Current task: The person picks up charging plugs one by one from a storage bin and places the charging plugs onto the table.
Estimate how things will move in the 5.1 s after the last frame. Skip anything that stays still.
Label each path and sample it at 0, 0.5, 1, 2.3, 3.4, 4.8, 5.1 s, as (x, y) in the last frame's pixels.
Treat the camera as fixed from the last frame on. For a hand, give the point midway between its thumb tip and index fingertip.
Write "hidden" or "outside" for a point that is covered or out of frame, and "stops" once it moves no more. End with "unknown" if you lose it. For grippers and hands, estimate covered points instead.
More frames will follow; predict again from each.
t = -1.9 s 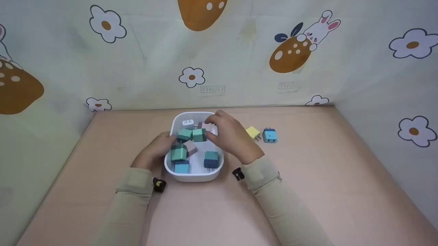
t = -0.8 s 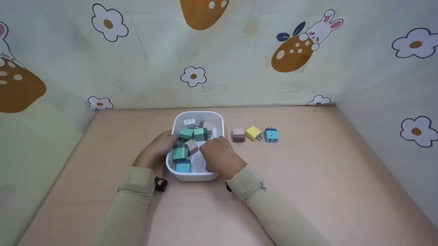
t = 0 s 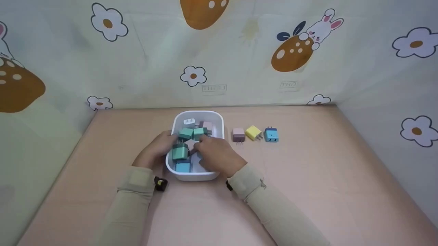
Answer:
two-tone blue charging plug: hidden (199, 155) (212, 135) (247, 118) (276, 117) (286, 133) (286, 133)
right hand: (196, 158) (196, 158) (208, 139) (239, 122) (269, 120) (280, 137) (280, 137)

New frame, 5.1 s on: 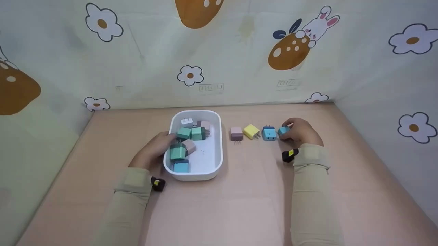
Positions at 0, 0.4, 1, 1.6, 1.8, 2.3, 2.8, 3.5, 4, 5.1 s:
right hand: (278, 135) (278, 134) (280, 131) (266, 118) (257, 116) (239, 119) (219, 125) (193, 151) (188, 150) (194, 146)

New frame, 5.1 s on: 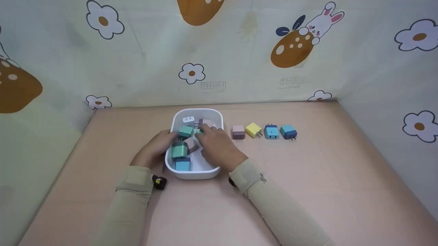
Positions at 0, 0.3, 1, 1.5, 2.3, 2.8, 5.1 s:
two-tone green charging plug: (198, 133) (199, 136) (201, 147) (204, 134) (230, 116) (230, 118) (305, 126)
right hand: (196, 144) (195, 143) (194, 152) (194, 136) (222, 121) (221, 123) (302, 126)

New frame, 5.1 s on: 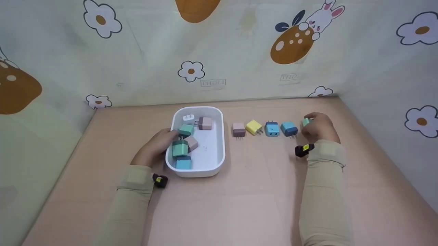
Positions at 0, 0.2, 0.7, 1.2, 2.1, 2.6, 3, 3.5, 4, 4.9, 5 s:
right hand: (303, 122) (300, 127) (300, 128) (302, 118) (270, 101) (242, 106) (234, 111) (224, 116) (193, 146) (179, 157) (181, 158)

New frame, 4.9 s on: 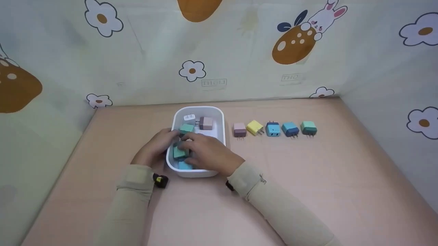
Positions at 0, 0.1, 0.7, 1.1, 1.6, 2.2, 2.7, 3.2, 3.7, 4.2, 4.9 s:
two-tone blue charging plug: (185, 165) (185, 165) (188, 166) (195, 163) (202, 161) (201, 159) (210, 139) (246, 135) (241, 149) stops
right hand: (180, 157) (181, 157) (181, 157) (181, 164) (197, 161) (197, 159) (202, 142) (237, 138) (235, 154) (234, 156) (235, 157)

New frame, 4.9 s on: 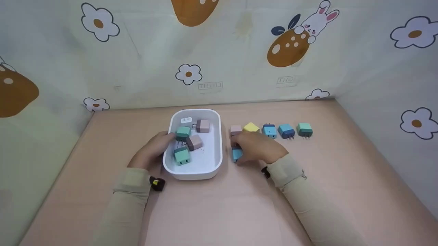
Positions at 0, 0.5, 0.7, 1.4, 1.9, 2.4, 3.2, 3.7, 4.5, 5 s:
right hand: (231, 159) (231, 159) (231, 159) (232, 158) (232, 158) (232, 158) (209, 147) (192, 137) (186, 149) (184, 146)

